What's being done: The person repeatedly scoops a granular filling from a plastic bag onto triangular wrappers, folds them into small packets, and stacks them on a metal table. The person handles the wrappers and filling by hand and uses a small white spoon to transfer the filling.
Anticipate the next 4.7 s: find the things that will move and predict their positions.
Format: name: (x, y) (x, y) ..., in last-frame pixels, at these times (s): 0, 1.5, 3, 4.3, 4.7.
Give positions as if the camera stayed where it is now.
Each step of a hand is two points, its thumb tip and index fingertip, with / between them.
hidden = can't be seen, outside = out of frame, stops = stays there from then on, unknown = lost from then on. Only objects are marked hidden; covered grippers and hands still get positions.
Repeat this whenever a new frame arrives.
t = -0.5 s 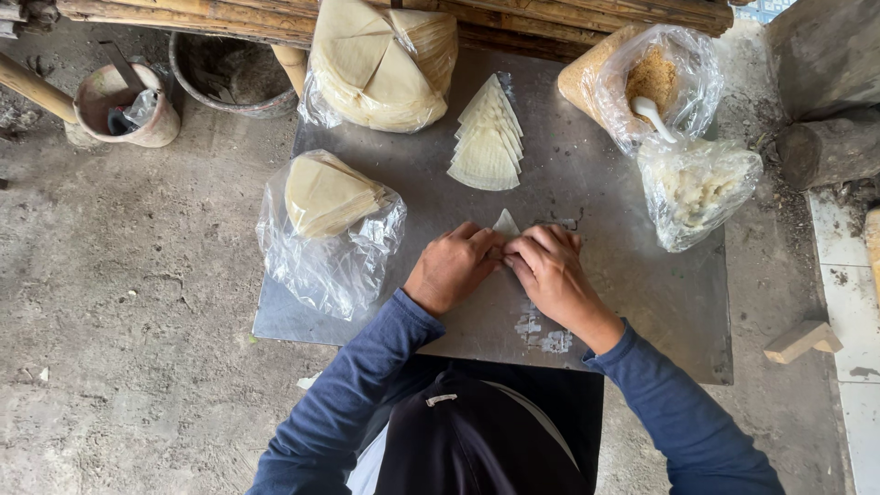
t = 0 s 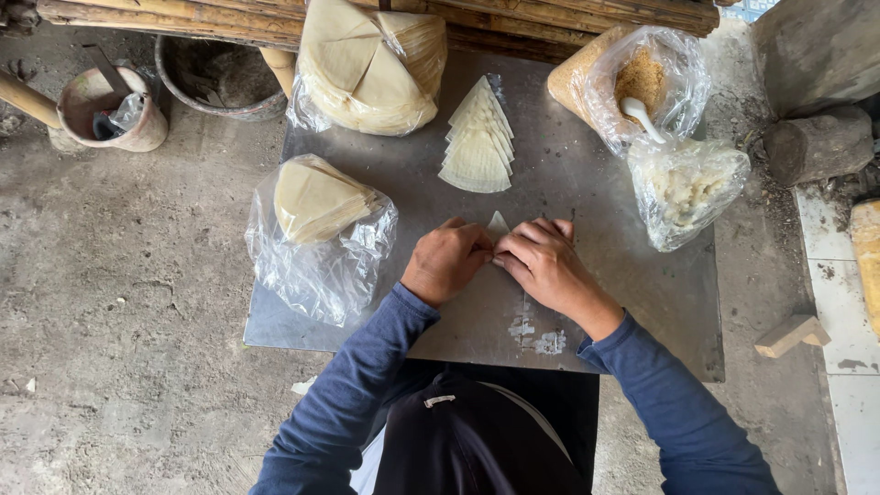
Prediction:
left hand: (488, 252)/(484, 242) (488, 231)/(484, 219) (497, 228)/(492, 210) (446, 179)/(439, 176) (457, 177)/(450, 172)
right hand: (497, 260)/(500, 252) (508, 236)/(508, 227) (514, 228)/(515, 215) (499, 266)/(493, 243) (482, 162)/(480, 151)

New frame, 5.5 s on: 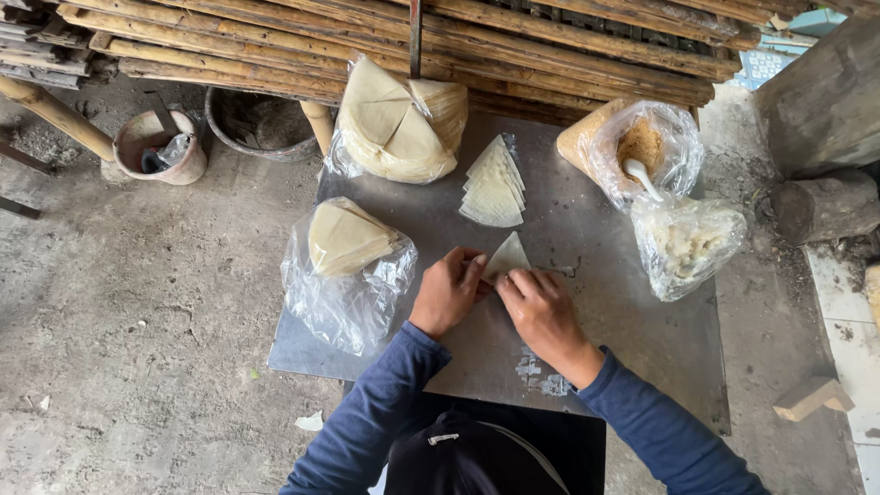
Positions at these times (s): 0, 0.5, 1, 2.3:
triangular pastry wrapper: (507, 260) (513, 282) (512, 283) (505, 283)
small white spoon: (641, 176) (646, 175) (647, 166) (533, 275)
left hand: (483, 260)/(482, 260) (491, 283)/(482, 274) (491, 283)/(482, 276) (478, 283)/(476, 274)
right hand: (506, 294)/(499, 275) (646, 214)/(656, 189) (663, 186)/(662, 175) (569, 286)/(559, 280)

